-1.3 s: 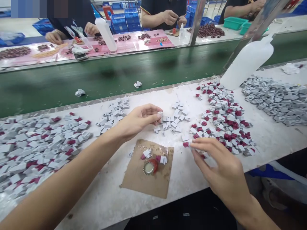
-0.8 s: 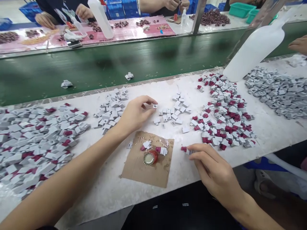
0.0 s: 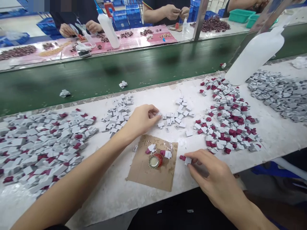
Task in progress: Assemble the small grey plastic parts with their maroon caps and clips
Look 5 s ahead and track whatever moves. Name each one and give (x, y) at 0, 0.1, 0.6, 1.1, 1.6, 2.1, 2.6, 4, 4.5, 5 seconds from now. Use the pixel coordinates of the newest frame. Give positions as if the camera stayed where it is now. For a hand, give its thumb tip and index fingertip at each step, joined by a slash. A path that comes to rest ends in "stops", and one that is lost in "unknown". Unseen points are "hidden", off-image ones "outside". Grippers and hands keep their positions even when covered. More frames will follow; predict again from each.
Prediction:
grey plastic part with maroon cap: (186, 159) (180, 158) (135, 169) (164, 125) (175, 126) (168, 81) (156, 74) (130, 79) stops
small grey plastic clip: (159, 114) (159, 115) (158, 116) (175, 118) (180, 123) hidden hidden hidden hidden hidden
grey plastic part with maroon cap: (223, 65) (223, 65) (223, 65) (223, 65) (223, 65) (223, 65) (187, 70) (155, 161) (200, 105) (197, 109)
small grey plastic clip: hidden hidden hidden hidden hidden hidden hidden (167, 109) (184, 107) (188, 111)
left hand: (160, 116)/(159, 115) (160, 117)/(160, 117) (157, 121)/(158, 116) (180, 123)/(181, 118) (186, 127)/(186, 124) (169, 87)/(170, 87) (157, 82)/(154, 77) (165, 111)/(168, 111) (186, 110)/(187, 107) (192, 115)/(194, 112)
right hand: (192, 162)/(185, 160) (190, 162)/(185, 159) (161, 163)/(153, 173) (190, 120)/(191, 117) (187, 125)/(187, 122) (194, 83)/(192, 77) (183, 70)/(186, 66) (166, 163)/(156, 168) (202, 107)/(203, 105) (196, 114)/(197, 108)

